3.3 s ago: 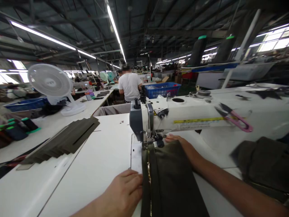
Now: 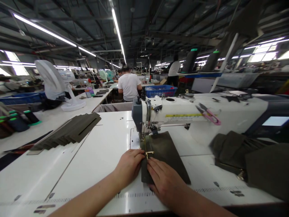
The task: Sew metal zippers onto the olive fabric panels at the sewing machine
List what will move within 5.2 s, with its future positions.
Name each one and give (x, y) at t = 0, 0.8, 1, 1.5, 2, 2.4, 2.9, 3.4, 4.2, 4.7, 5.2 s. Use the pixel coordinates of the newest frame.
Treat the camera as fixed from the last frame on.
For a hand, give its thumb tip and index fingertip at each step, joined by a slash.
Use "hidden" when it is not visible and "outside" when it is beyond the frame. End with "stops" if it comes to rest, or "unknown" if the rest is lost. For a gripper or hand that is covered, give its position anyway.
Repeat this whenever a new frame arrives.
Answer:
olive fabric panel with metal zipper: (162, 157) (161, 151) (161, 147) (158, 143) (156, 146) (158, 145) (158, 144) (159, 138) (157, 138) (157, 135) (157, 136)
left hand: (141, 160)/(146, 159) (143, 154)/(147, 154) (143, 150)/(146, 150) (142, 148)/(145, 146) (139, 152)/(147, 145) (140, 151)/(147, 146) (142, 155)/(148, 150) (141, 145)/(146, 145) (142, 146)/(143, 147) (141, 144)/(143, 146) (141, 143)/(142, 145)
right hand: (151, 176)/(146, 166) (151, 165)/(145, 161) (151, 160)/(145, 157) (147, 156)/(143, 150) (147, 138)/(148, 139) (148, 134)/(149, 137) (150, 162)/(144, 152) (149, 150)/(143, 143) (150, 148)/(145, 145) (149, 143)/(145, 141) (149, 143)/(144, 142)

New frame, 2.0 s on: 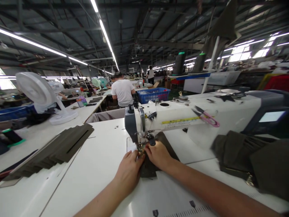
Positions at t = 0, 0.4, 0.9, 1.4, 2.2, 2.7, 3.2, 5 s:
olive fabric panel with metal zipper: (156, 157) (158, 155) (158, 154) (159, 147) (156, 148) (156, 144) (156, 145) (166, 164)
left hand: (137, 166)/(146, 156) (139, 166)/(146, 158) (141, 170)/(148, 163) (140, 158)/(145, 157) (141, 159)/(142, 160) (139, 157)/(142, 158) (139, 155)/(141, 158) (152, 180)/(155, 186)
right hand: (146, 148)/(146, 150) (146, 144)/(147, 146) (150, 179)/(143, 167) (149, 163)/(141, 155) (150, 161)/(144, 157) (148, 154)/(143, 152) (148, 154)/(143, 153) unknown

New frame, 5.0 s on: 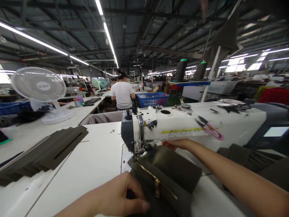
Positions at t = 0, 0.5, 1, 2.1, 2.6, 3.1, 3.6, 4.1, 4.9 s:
olive fabric panel with metal zipper: (165, 180) (165, 173) (165, 177) (163, 176) stops
left hand: (148, 201)/(151, 207) (187, 200)/(191, 192) (142, 179)/(145, 175) (135, 168)/(138, 170) (136, 164)/(137, 167) (133, 162)/(137, 165) (134, 162)/(137, 165) (134, 163)/(137, 165) (135, 165)/(138, 168)

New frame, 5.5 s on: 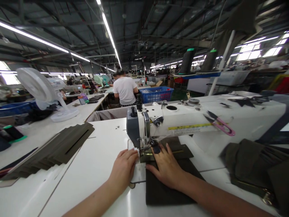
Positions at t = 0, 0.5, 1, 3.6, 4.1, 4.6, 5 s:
olive fabric panel with metal zipper: (171, 169) (183, 180) outside outside stops
left hand: (137, 161)/(142, 157) (137, 187)/(141, 172) outside/(158, 208) unknown
right hand: (147, 165)/(150, 149) (155, 185)/(162, 159) outside outside outside outside outside

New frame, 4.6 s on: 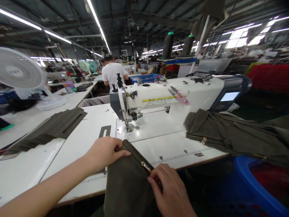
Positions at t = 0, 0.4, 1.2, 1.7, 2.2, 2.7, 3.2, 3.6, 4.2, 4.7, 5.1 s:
olive fabric panel with metal zipper: (130, 181) (141, 181) (155, 155) (153, 149) (154, 149) (150, 148) (152, 151) (151, 151) (150, 149) (150, 153) (150, 154)
slotted olive fabric strip: (103, 137) (103, 137) (103, 137) (103, 137) (103, 137) (103, 137) (103, 137) (90, 151) (97, 155) (120, 157) (130, 156)
left hand: (130, 152)/(118, 154) (128, 152)/(129, 140) (133, 151)/(139, 150) (141, 170)/(137, 138) (142, 170)/(135, 137) (142, 170)/(134, 136) (141, 173)/(137, 145) (110, 176)/(107, 147) (99, 167)/(109, 154) (121, 146)/(126, 139) (125, 145)/(130, 143)
right hand: (154, 174)/(154, 182) (166, 162)/(165, 169) (148, 191)/(147, 189) (157, 127)/(158, 129) (160, 134)/(163, 133) (149, 138)/(147, 135) (142, 144)/(137, 135) (139, 147)/(134, 139) (138, 144)/(132, 135) (136, 147)/(132, 137) (137, 148)/(131, 137)

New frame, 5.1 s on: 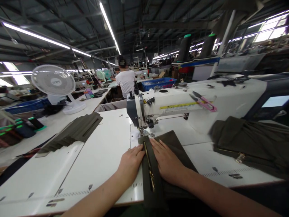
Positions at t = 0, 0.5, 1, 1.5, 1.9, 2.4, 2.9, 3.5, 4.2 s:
olive fabric panel with metal zipper: (168, 166) (166, 161) (167, 156) (167, 160) (166, 162) (163, 147) (163, 147) (163, 149) (164, 147)
slotted olive fabric strip: (150, 169) (149, 167) (146, 159) (148, 163) (148, 164) (148, 153) (148, 152) (149, 155) (145, 151)
left hand: (140, 154)/(145, 151) (141, 152)/(147, 147) (142, 153)/(147, 145) (141, 152)/(148, 146) (141, 153)/(147, 148) (142, 144)/(146, 140) (143, 144)/(146, 140) (143, 143)/(146, 139) (140, 141)/(144, 139)
right hand: (154, 157)/(146, 144) (150, 153)/(144, 140) (149, 153)/(144, 139) (152, 155)/(146, 143) (154, 156)/(144, 145) (152, 149)/(144, 138) (153, 148)/(144, 138) (153, 148)/(144, 138) (150, 167)/(149, 166)

